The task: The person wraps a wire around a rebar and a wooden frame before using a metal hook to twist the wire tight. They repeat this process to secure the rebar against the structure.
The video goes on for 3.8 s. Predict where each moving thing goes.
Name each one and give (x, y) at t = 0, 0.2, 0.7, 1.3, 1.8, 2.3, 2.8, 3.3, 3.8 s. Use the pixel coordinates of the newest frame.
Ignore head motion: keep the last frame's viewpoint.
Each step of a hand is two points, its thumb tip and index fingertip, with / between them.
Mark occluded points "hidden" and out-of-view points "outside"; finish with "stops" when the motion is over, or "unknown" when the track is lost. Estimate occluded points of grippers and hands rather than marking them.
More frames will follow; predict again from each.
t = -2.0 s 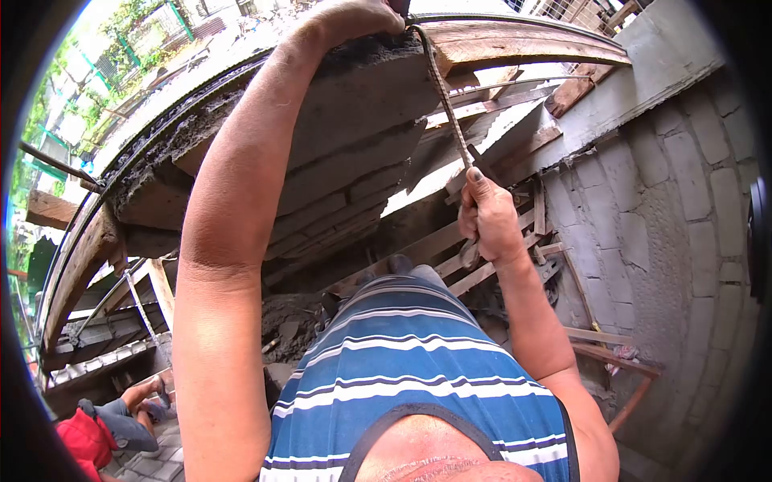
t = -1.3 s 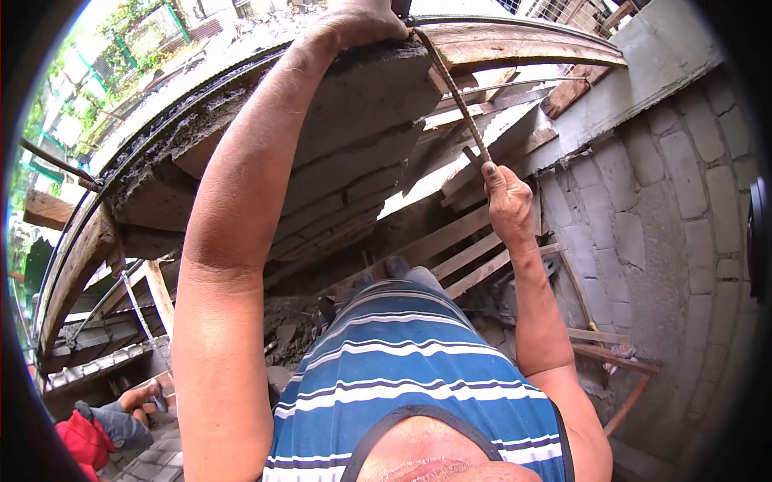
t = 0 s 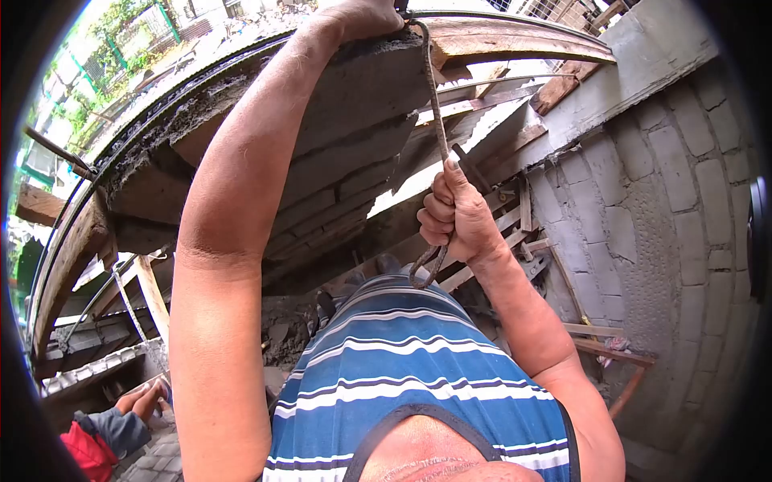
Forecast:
hooked rebar tool with loop handle: (443, 145) (448, 145) (444, 145) (459, 131) (434, 135) (419, 140) (396, 137) (371, 137) (348, 122)
left hand: (405, 19)/(398, 10) (403, 21)/(400, 12) (420, 28)/(402, 12) (395, 15)/(397, 8) (391, 17)/(384, 20) (396, 22)/(384, 19) (393, 13)/(394, 8) (403, 16)/(393, 12) (411, 17)/(402, 6)
right hand: (457, 153)/(455, 198) (465, 153)/(462, 197) (457, 159)/(447, 190) (468, 156)/(460, 185) (434, 160)/(426, 185) (417, 157)/(403, 183) (398, 148)/(372, 178) (372, 146)/(347, 175) (349, 124)/(319, 157)

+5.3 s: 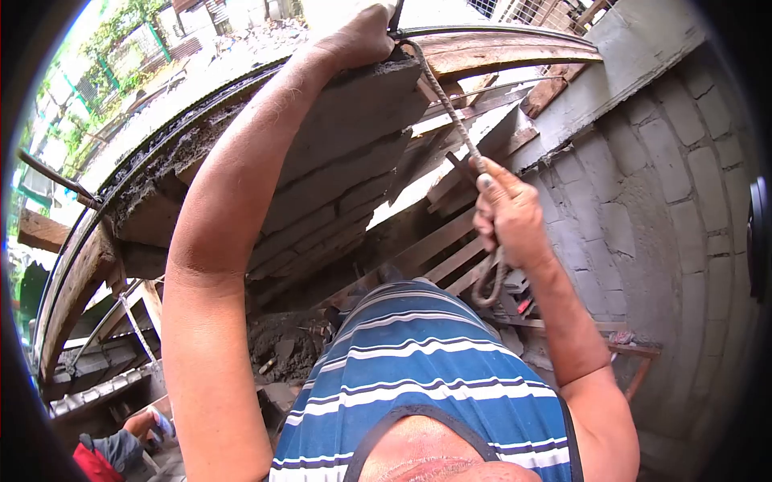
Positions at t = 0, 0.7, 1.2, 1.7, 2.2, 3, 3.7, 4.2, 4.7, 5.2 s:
hooked rebar tool with loop handle: (472, 149) (502, 123) (503, 108) (507, 114) (511, 111) (497, 140) (490, 169) (510, 159) (520, 151) (529, 152)
right hand: (480, 177)/(468, 162) (513, 141)/(523, 149) (516, 133)/(531, 145) (550, 174)/(555, 139) (560, 163)/(551, 148) (537, 196)/(524, 195) (513, 219)/(499, 216) (548, 209)/(552, 182) (570, 205)/(577, 169) (572, 204)/(580, 168)

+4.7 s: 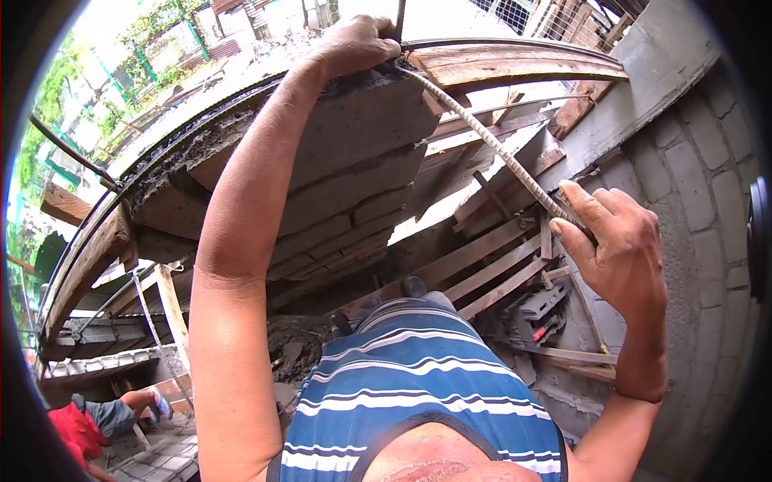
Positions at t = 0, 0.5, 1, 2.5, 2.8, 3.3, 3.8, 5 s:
hooked rebar tool with loop handle: (511, 163) (521, 164) (535, 134) (500, 161) (527, 118) (522, 63) (538, 87) (489, 172)
left hand: (393, 43)/(394, 34) (393, 44)/(393, 35) (391, 44)/(392, 33) (362, 32)/(350, 38) (363, 29)/(349, 36) (365, 25)/(347, 33) (368, 28)/(352, 36) (379, 27)/(364, 26)
right hand: (565, 223)/(574, 183) (568, 223)/(578, 182) (581, 182)/(587, 168) (536, 203)/(525, 236) (551, 157)/(546, 177) (515, 69)/(516, 85) (594, 145)/(571, 154) (530, 236)/(556, 234)

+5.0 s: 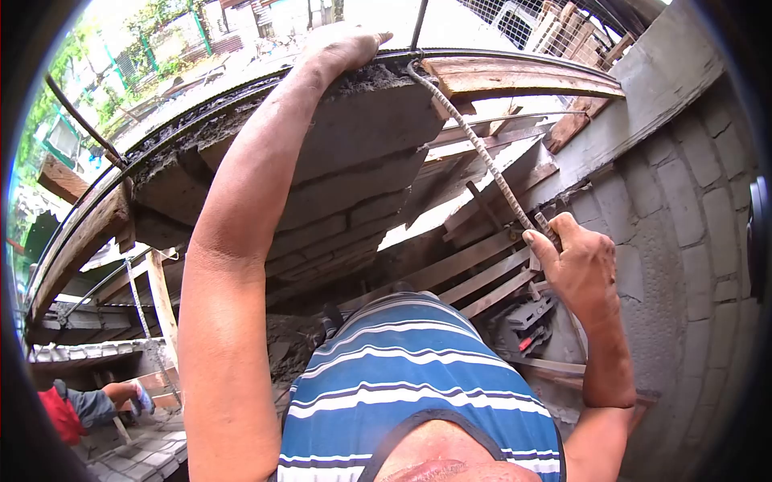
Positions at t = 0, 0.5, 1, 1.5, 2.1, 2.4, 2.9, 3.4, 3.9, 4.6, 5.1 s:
hooked rebar tool with loop handle: (495, 174) (483, 177) (455, 183) (511, 161) (512, 161) (521, 165) (523, 161) (526, 145) (514, 148) (511, 133) (513, 144)
left hand: (398, 31)/(381, 29) (392, 29)/(372, 32) (392, 29)/(371, 33) (393, 30)/(378, 32) (390, 27)/(373, 31) (388, 28)/(368, 35) (394, 28)/(366, 34) (388, 20)/(362, 20) (488, 157)/(471, 156) (515, 122)/(515, 122) (515, 129)/(514, 135)
right hand: (530, 234)/(554, 234) (511, 235)/(533, 242) (474, 246)/(461, 271) (537, 204)/(528, 223) (539, 193)/(531, 225) (540, 210)/(515, 231) (564, 202)/(569, 209) (566, 180)/(553, 199) (555, 180)/(538, 200) (538, 216)/(558, 176) (560, 217)/(543, 186)

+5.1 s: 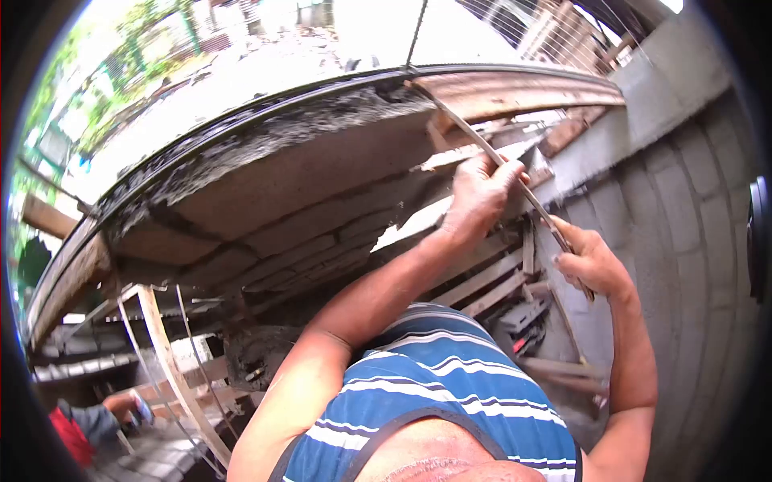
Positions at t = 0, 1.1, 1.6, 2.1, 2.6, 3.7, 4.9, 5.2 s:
hooked rebar tool with loop handle: (516, 180) (444, 121) (367, 148) (566, 137) (603, 133) (253, 187) (185, 168) (203, 164)
short thin tie wire: hidden (364, 244) (297, 273) hidden hidden hidden (68, 219) (69, 219)
left hand: (520, 164)/(518, 169) (342, 244)/(350, 206) (324, 272)/(327, 265) (131, 184)/(100, 173) (88, 238)/(77, 214) (102, 315)/(108, 307) (70, 216)/(66, 213) (70, 216)/(67, 212)
right hand: (561, 262)/(545, 224) (380, 241)/(369, 256) (351, 277)/(355, 293) (548, 134)/(538, 152) (577, 121)/(565, 134) (328, 248)/(344, 246) (269, 139)/(226, 135) (291, 141)/(241, 135)

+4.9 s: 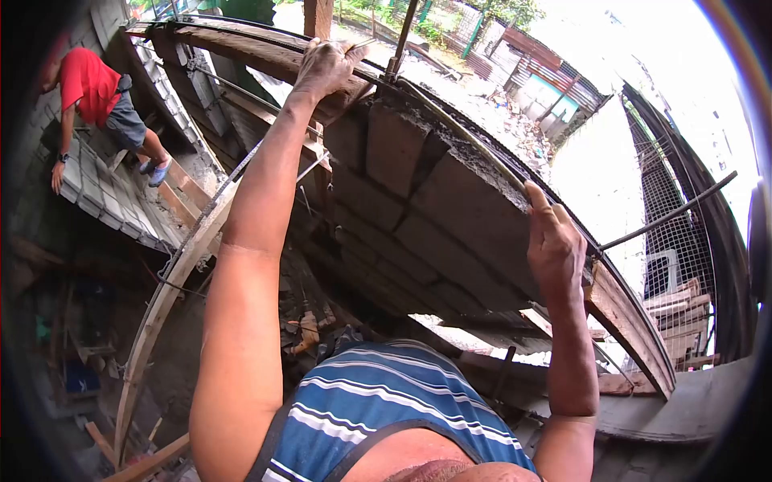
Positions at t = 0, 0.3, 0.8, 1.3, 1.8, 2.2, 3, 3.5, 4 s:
hooked rebar tool with loop handle: (497, 161) (505, 173) (514, 169) (544, 173) (556, 170) (566, 181) (558, 169) (660, 260) (671, 361)
short thin tie wire: (361, 45) (360, 46) (360, 46) (361, 40) (366, 45) hidden hidden hidden (370, 31)
right hand: (543, 211)/(537, 185) (546, 224)/(542, 195) (548, 216)/(547, 188) (583, 223)/(578, 199) (583, 224)/(580, 205) (585, 228)/(586, 208) (564, 231)/(566, 217) (631, 297)/(631, 301) (643, 348)/(640, 344)

